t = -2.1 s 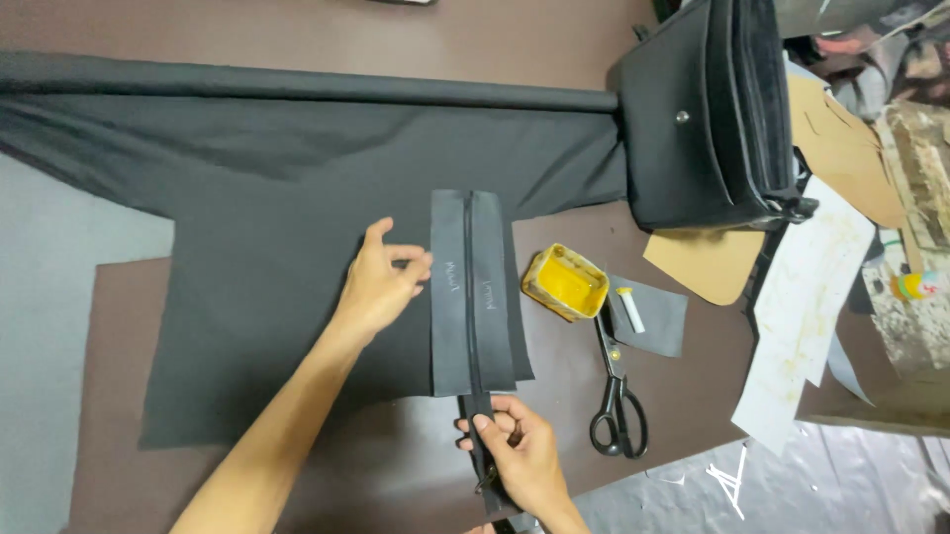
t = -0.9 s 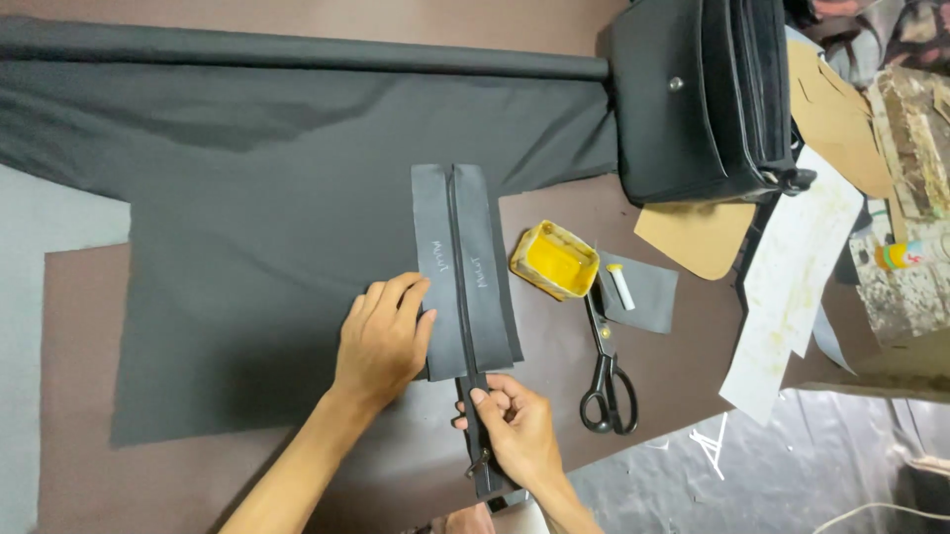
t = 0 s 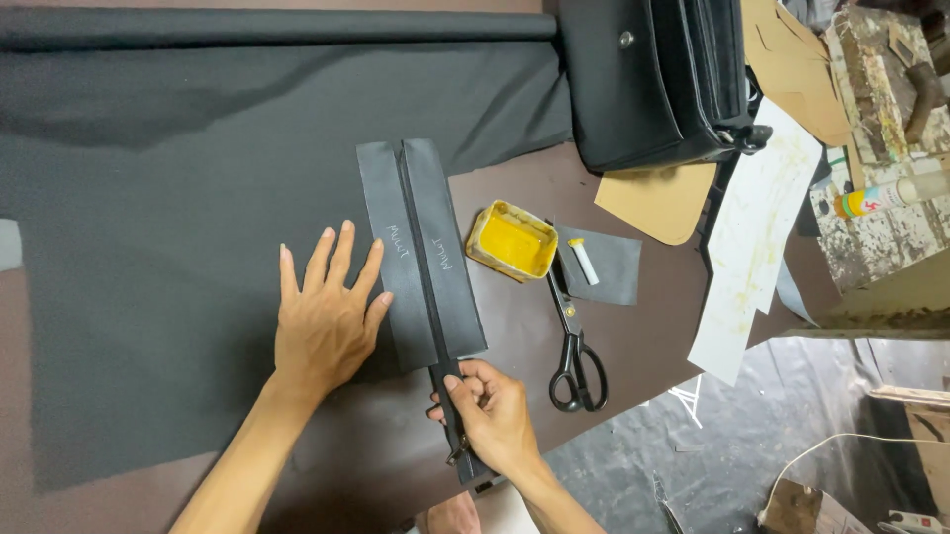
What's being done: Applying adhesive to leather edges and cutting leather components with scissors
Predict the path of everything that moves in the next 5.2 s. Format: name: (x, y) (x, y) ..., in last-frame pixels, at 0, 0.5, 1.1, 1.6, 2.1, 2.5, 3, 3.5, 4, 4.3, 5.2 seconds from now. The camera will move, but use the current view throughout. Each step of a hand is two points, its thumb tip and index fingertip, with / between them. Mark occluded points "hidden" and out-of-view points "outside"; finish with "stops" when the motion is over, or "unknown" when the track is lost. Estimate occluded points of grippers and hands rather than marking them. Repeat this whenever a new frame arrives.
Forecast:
right hand: (447, 379)/(444, 382) (460, 387)/(466, 412) (460, 387)/(469, 411) (460, 386)/(469, 411) (451, 386)/(454, 379) (452, 389)/(458, 371) (452, 389)/(459, 375) (456, 395)/(466, 404) (455, 397)/(470, 417) (461, 393)/(469, 409) (580, 394)/(588, 368)

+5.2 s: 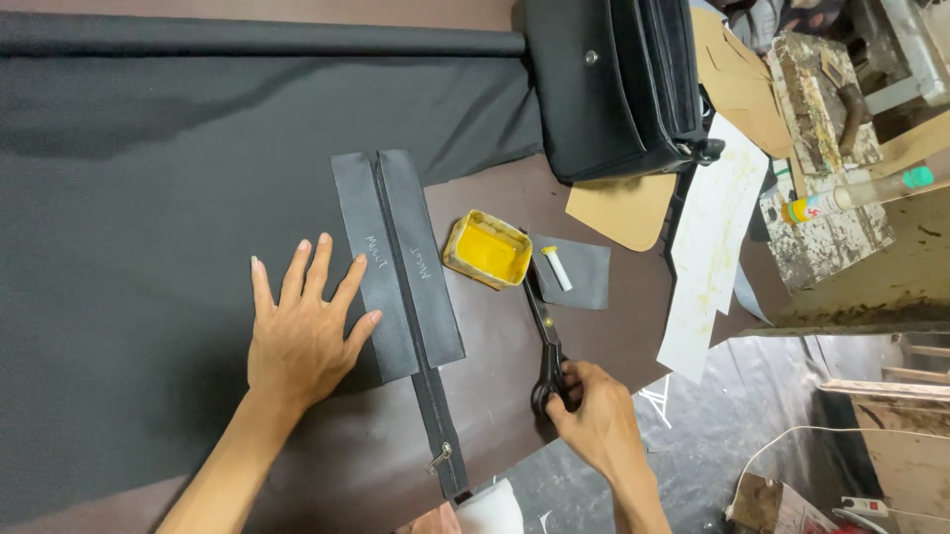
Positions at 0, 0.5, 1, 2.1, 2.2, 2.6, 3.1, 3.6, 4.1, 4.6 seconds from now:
black-handled scissors: (551, 346) (535, 406) (491, 346) (461, 281) (461, 280) (455, 277) (451, 270) (448, 265) (448, 258) (445, 250)
tub of yellow glue: (488, 249) (488, 249) (504, 251) (544, 242) stops
right hand: (557, 398)/(564, 372) (533, 460)/(546, 462) (485, 378)/(497, 387) (456, 289)/(475, 319) (454, 288)/(472, 317) (447, 287)/(465, 314) (440, 277)/(460, 307) (438, 273)/(460, 302) (433, 261)/(451, 291) (430, 254)/(453, 284)

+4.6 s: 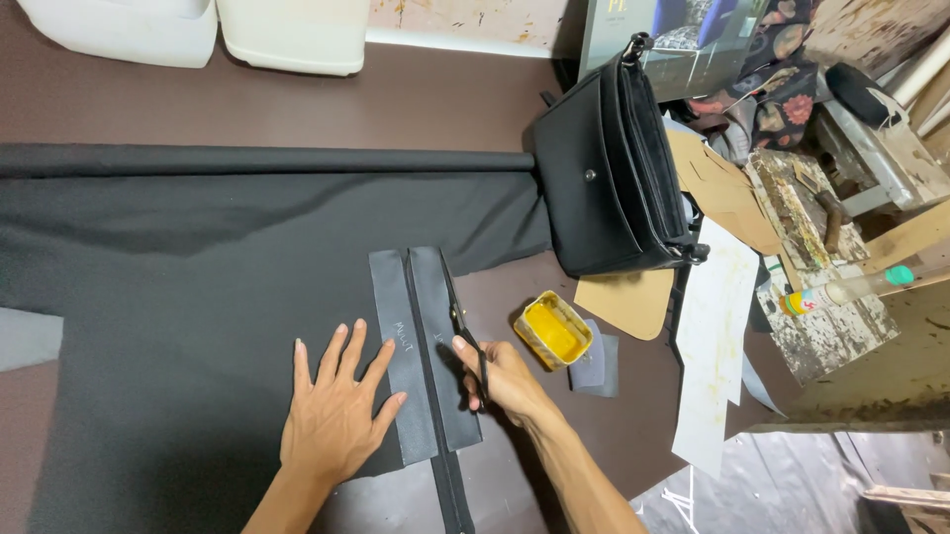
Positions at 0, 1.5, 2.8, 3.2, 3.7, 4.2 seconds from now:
black-handled scissors: (466, 335) (463, 322) (462, 319) stops
right hand: (452, 339)/(472, 366) (452, 325)/(470, 358) (453, 322)/(469, 356) (452, 322)/(472, 356) stops

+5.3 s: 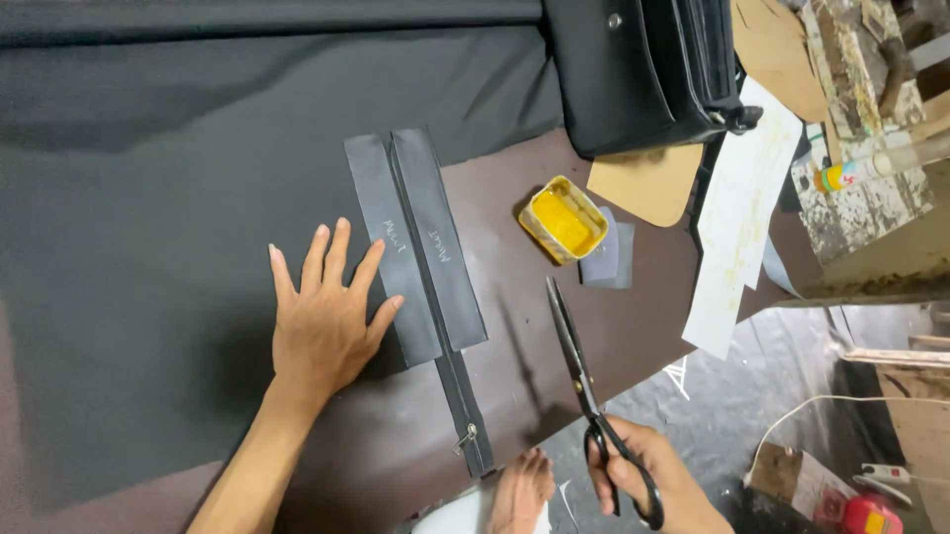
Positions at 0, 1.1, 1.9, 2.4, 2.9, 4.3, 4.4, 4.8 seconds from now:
black leather zipper panel: (420, 267) (420, 267) (420, 267) (423, 269) (422, 266) (21, 334) outside outside
black-handled scissors: (592, 411) (431, 513) (441, 506) (457, 498) (458, 500) (458, 486) (461, 481) (464, 497)
left hand: (398, 297)/(378, 242) (406, 298)/(384, 243) (404, 298)/(381, 246) (420, 291)/(379, 222) (419, 290)/(386, 218) unknown
right hand: (611, 459)/(598, 473) (499, 490)/(518, 461) (501, 478)/(510, 482) (474, 522)/(501, 484) (467, 525)/(501, 483) (465, 523)/(507, 499) (456, 525)/(504, 505) (483, 523)/(507, 491)

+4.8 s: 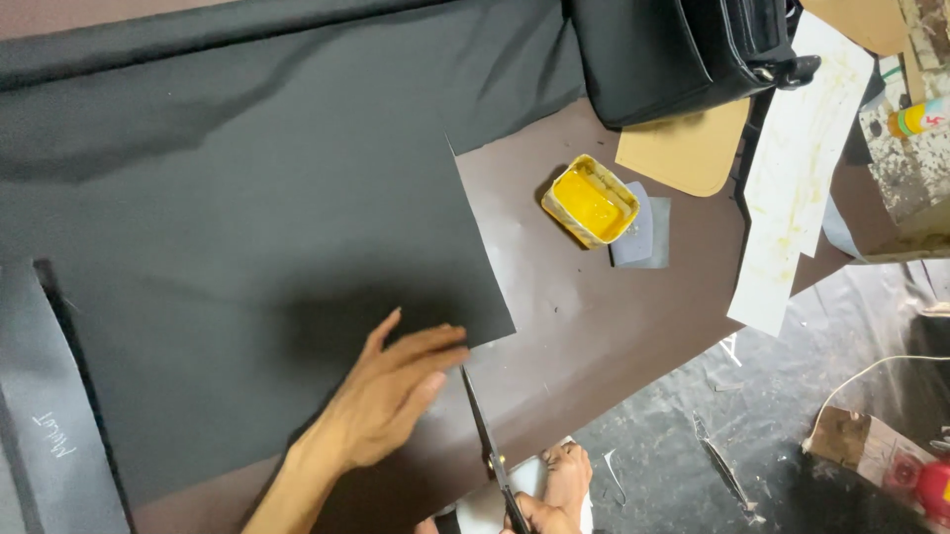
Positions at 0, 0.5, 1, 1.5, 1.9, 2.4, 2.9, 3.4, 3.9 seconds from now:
black-handled scissors: (502, 479) (488, 435) (475, 431) (479, 431) (477, 428) (475, 427) (479, 428) (473, 418) (473, 406)
left hand: (433, 372)/(458, 346) (358, 309)/(327, 254) (368, 312)/(346, 252) (373, 309)/(343, 249) (384, 316)/(343, 248) (409, 354)/(341, 249) (412, 365)/(341, 248) stops
right hand: (521, 504)/(544, 473) (476, 481)/(517, 506) (466, 474)/(514, 505) (472, 475)/(507, 499) (468, 470)/(488, 489) (468, 470)/(499, 497) (465, 470)/(502, 496) (459, 460)/(511, 484) (458, 448)/(507, 471)

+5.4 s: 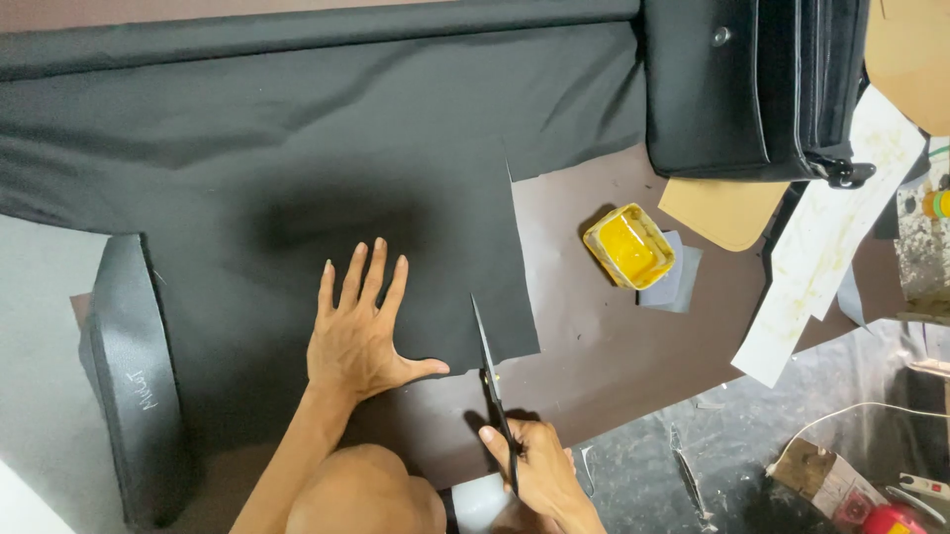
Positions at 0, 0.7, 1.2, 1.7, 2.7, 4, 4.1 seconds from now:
black-handled scissors: (496, 398) (492, 383) (487, 369) (486, 365) (479, 330) (469, 296) (470, 297)
right hand: (481, 429)/(515, 463) (478, 411)/(506, 447) (473, 398)/(496, 430) (473, 392)/(496, 429) (463, 354)/(487, 398) (450, 314)/(473, 366) (451, 314)/(477, 365)

